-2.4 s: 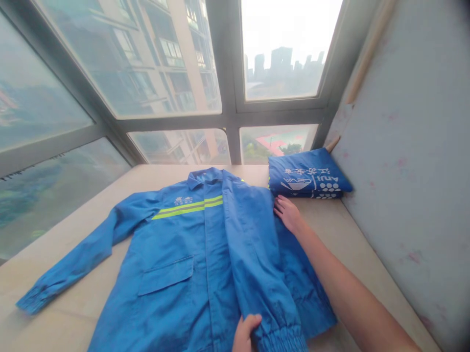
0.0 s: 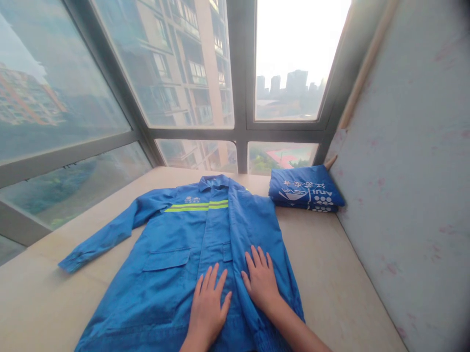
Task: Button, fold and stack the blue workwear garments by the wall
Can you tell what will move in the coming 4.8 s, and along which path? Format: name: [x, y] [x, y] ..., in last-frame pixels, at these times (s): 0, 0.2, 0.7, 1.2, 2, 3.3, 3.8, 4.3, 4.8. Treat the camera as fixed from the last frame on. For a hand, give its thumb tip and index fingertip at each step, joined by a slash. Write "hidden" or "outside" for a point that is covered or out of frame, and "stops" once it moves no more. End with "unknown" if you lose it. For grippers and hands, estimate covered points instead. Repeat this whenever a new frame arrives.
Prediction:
blue work jacket with yellow reflective stripes: [209, 256] [209, 256] [204, 255] [203, 254] [200, 253] [187, 258] [191, 260] [221, 261] [240, 264]
left hand: [226, 292]/[229, 271] [218, 293]/[221, 276] [287, 329]/[281, 305] [274, 313]/[270, 291] [306, 311]/[287, 298] [197, 307]/[204, 278] [227, 302]/[232, 273] [275, 307]/[270, 276] [119, 267]/[111, 264]
right hand: [244, 272]/[245, 254] [237, 274]/[240, 256] [286, 269]/[287, 260] [269, 255]/[269, 249] [267, 213]/[262, 216] [218, 223]/[215, 220] [221, 225]/[220, 215] [247, 224]/[245, 215] [259, 225]/[255, 217]

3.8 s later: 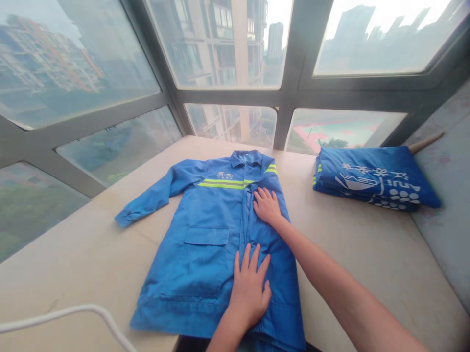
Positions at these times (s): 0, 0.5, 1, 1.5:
blue work jacket with yellow reflective stripes: [229, 237] [262, 244] [277, 248] [272, 242]
left hand: [266, 283]/[271, 257] [325, 305]/[318, 270] [160, 229]/[153, 224] [147, 214]/[139, 214]
right hand: [255, 202]/[254, 192] [285, 206]/[281, 196] [299, 209]/[293, 199] [300, 210]/[294, 199]

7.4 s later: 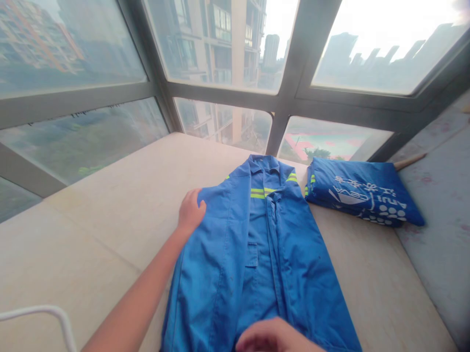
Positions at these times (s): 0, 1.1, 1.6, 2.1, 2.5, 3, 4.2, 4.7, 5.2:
blue work jacket with yellow reflective stripes: [253, 252] [253, 250] [251, 240] [252, 232] [252, 233] [252, 234] [252, 235] [251, 232] [253, 229]
left hand: [206, 202]/[205, 191] [204, 263]/[206, 247] [254, 176]/[251, 168] [253, 169]/[247, 164] [258, 175]/[264, 169] [271, 183]/[272, 173] [262, 176]/[257, 171] [258, 167]/[258, 167] unknown

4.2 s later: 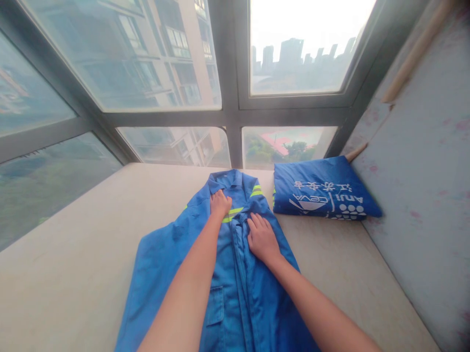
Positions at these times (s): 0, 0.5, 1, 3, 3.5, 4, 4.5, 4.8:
blue work jacket with yellow reflective stripes: [224, 274] [223, 269] [221, 269] hidden [234, 296] [250, 309] [249, 301] [244, 297]
left hand: [228, 198]/[223, 192] [223, 188]/[225, 186] unknown
right hand: [251, 233]/[247, 220] [251, 233]/[246, 220] [251, 232]/[247, 220] [223, 238]/[218, 227] [139, 261]/[146, 247] [219, 226]/[217, 215] [214, 241]/[212, 226] [213, 241]/[212, 227]

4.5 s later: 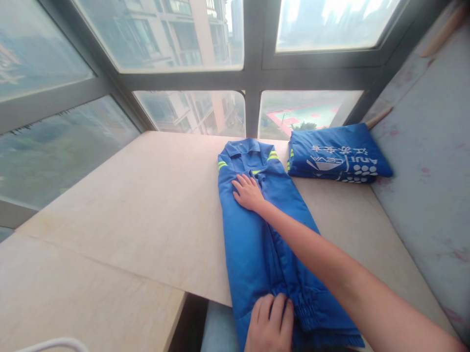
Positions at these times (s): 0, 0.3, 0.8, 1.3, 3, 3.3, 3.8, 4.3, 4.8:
blue work jacket with yellow reflective stripes: [268, 231] [262, 231] [264, 233] [271, 238] [259, 236] [259, 241] [258, 228] [260, 230] [264, 240]
left hand: [286, 320]/[292, 306] [274, 331]/[280, 301] [257, 339]/[279, 303] [253, 280]/[262, 262] [212, 235]/[225, 235] [223, 247]/[227, 236] [232, 220]/[228, 217] [214, 258]/[220, 258] [220, 272]/[215, 269]
right hand: [235, 192]/[232, 181] [233, 194]/[231, 184] [266, 249]/[259, 228] [277, 345]/[264, 320] [293, 193]/[287, 195] [304, 229]/[294, 230] [294, 216]/[290, 208] [312, 244]/[307, 245] [317, 264]/[313, 260]

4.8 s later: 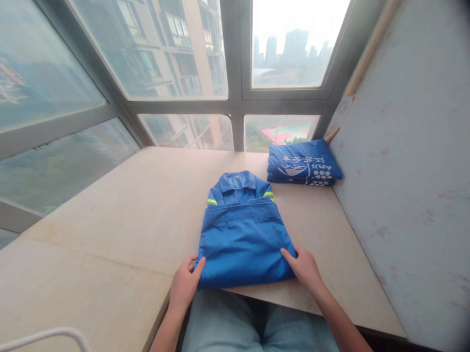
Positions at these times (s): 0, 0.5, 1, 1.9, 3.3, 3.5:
blue work jacket with yellow reflective stripes: [242, 233] [243, 236] [245, 239] [242, 234] [245, 249] [243, 253]
left hand: [205, 258]/[201, 259] [203, 264]/[204, 258] [198, 263]/[203, 260] [203, 274]/[201, 273] [225, 253]/[221, 233] [222, 256]/[220, 235]
right hand: [283, 249]/[282, 248] [289, 253]/[285, 255] [293, 262]/[291, 263] [287, 246]/[289, 254] [265, 244]/[264, 224] [266, 263]/[264, 240]

